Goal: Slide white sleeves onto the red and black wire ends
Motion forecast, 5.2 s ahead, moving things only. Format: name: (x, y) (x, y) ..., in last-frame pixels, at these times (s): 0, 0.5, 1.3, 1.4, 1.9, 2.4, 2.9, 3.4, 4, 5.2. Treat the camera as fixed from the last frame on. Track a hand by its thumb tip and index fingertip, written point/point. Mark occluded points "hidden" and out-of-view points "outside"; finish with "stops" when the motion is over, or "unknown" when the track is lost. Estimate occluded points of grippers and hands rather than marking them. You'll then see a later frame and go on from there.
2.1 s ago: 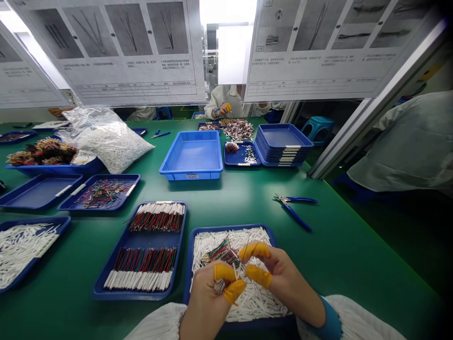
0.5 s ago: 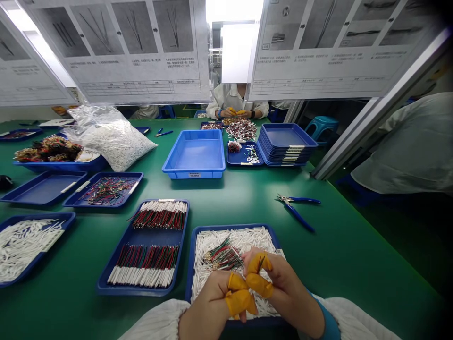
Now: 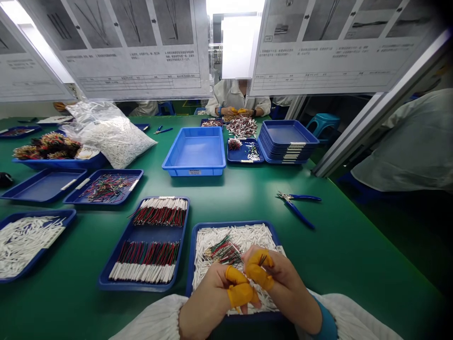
red, black and green wire set with white sleeves: (248, 280) (250, 280) (158, 276) (157, 274) hidden hidden hidden hidden hidden hidden
red, black and green wire set: hidden hidden hidden hidden (234, 257) (246, 259) (241, 259) (243, 265) (250, 273) (239, 263)
left hand: (261, 294)/(263, 304) (253, 285)/(253, 300) (160, 283)/(163, 276) (159, 283)/(162, 275) (223, 272)/(235, 264) (240, 273)/(247, 277) (249, 275)/(250, 282) (243, 276)/(246, 286) (248, 290)/(251, 307) (241, 273)/(244, 290)
right hand: (249, 270)/(253, 282) (255, 263)/(257, 275) (252, 263)/(243, 254) (251, 260)/(242, 248) (253, 262)/(251, 266) (252, 255)/(259, 252) (247, 264)/(245, 252) (254, 251)/(256, 252) (255, 255)/(254, 254) (259, 256)/(254, 263)

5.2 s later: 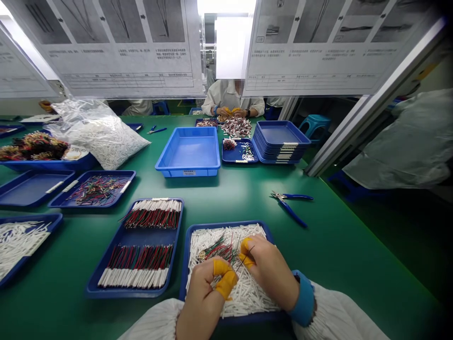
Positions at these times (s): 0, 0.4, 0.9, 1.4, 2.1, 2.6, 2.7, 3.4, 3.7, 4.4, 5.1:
red, black and green wire set: (233, 264) (234, 266) (233, 260) (236, 259) (234, 259) (240, 262) (240, 262) (243, 268) (242, 267) (238, 261) hidden
small bunch of white sleeves: hidden (247, 256) (248, 243) (246, 248) (250, 243) (260, 238) (261, 239) (256, 241) (250, 245) (261, 240) (253, 156)
left hand: (235, 274)/(237, 291) (236, 275)/(236, 293) (236, 271)/(238, 282) (240, 272)/(244, 275) (236, 269)/(242, 272) (239, 273)/(244, 283) (239, 274)/(245, 284) (240, 282)/(247, 293) (241, 277)/(245, 291) (240, 271)/(243, 281) unknown
right hand: (253, 256)/(248, 263) (256, 259)/(247, 264) (246, 243)/(246, 236) (246, 250)/(245, 241) (251, 244)/(249, 237) (263, 232)/(262, 227) (263, 233)/(263, 227) (260, 241)/(261, 235) (254, 246)/(252, 237) (264, 237)/(265, 229) (252, 148)/(252, 147)

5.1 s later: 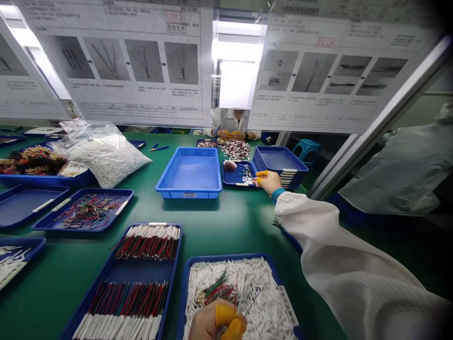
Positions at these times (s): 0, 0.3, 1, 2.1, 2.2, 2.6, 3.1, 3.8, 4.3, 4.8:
red, black and green wire set: hidden hidden (240, 313) (241, 315) (241, 315) (240, 313) (249, 327) stops
small bunch of white sleeves: (255, 180) (258, 193) (274, 263) (269, 286) (268, 286) (253, 298) (259, 287) stops
right hand: (253, 173)/(253, 171) (245, 169)/(246, 168) (279, 256)/(277, 244) (277, 280)/(280, 266) (276, 281)/(280, 267) (260, 303)/(259, 266) (262, 282)/(267, 258) (270, 287)/(268, 260) (276, 285)/(261, 266) (273, 285)/(256, 268)

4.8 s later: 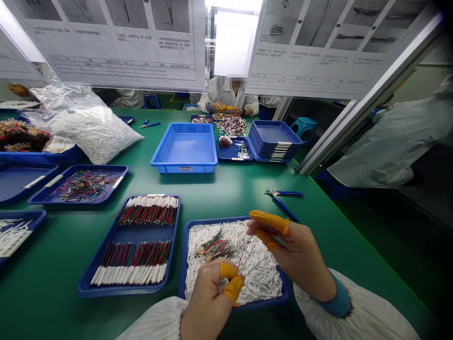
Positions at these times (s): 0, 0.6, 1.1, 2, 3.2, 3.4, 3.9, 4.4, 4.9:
red, black and green wire set: (240, 266) (240, 267) (240, 267) (237, 260) (237, 262) (233, 259) (235, 263) (237, 263) (240, 269)
left hand: (239, 282)/(240, 294) (240, 282)/(242, 293) (240, 282)/(243, 294) (234, 276)/(237, 262) (239, 273)/(244, 278) (236, 267)/(240, 272) (242, 276)/(246, 277) (230, 277)/(238, 264) (242, 277)/(246, 274)
right hand: (262, 233)/(248, 220) (261, 234)/(245, 226) (260, 232)/(246, 224) (234, 266)/(237, 265) (236, 264)/(240, 263) (241, 258)/(240, 255) (233, 267)/(237, 266) (237, 260)/(235, 264) (239, 262)/(247, 274)

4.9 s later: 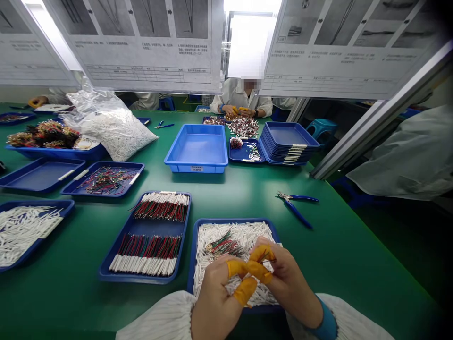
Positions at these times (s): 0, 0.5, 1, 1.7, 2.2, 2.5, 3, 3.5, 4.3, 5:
red, black and green wire set: (249, 269) (254, 275) (233, 297) (160, 263) hidden hidden hidden hidden hidden hidden
red, black and green wire set: hidden hidden hidden hidden hidden (225, 257) (231, 244) (227, 250) (235, 257) (238, 257)
left hand: (251, 278)/(255, 275) (253, 281)/(247, 307) (239, 291)/(241, 312) (163, 278)/(168, 268) (208, 270)/(219, 272) (202, 273)/(218, 267) (215, 254)/(223, 250) (209, 253)/(214, 254) (235, 269)/(232, 267) (241, 273)/(240, 275)
right hand: (248, 262)/(256, 275) (257, 257)/(258, 265) (247, 271)/(248, 276) (238, 263)/(225, 257) (241, 255)/(229, 263) (249, 252)/(238, 262) (244, 246)/(240, 231) (254, 229)/(255, 230) (239, 254)/(240, 258) (242, 252)/(245, 256)

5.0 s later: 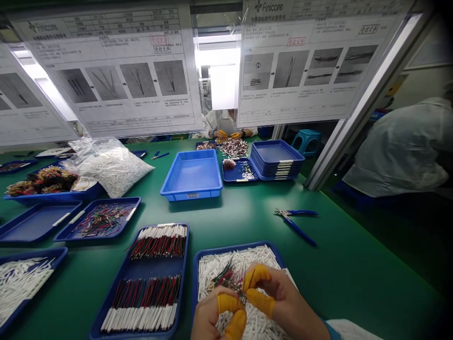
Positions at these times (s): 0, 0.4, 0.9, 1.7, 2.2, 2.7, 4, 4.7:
red, black and green wire set: (241, 295) (244, 299) (248, 302) (245, 298) (246, 297) (247, 300) (250, 302) (245, 293)
small bunch of white sleeves: hidden hidden hidden hidden (262, 281) (255, 289) (264, 266) (267, 262)
left hand: (245, 315)/(246, 318) (248, 317)/(249, 330) (249, 323)/(255, 339) (243, 314)/(242, 330) (244, 315)/(245, 325) (246, 316)/(247, 296) (245, 317)/(253, 311) (240, 307)/(245, 308)
right hand: (243, 289)/(248, 293) (252, 278)/(255, 278) (253, 278)/(258, 284) (273, 301)/(267, 293) (270, 290)/(265, 290) (252, 295)/(254, 296) (265, 263)/(265, 254) (269, 261)/(271, 252)

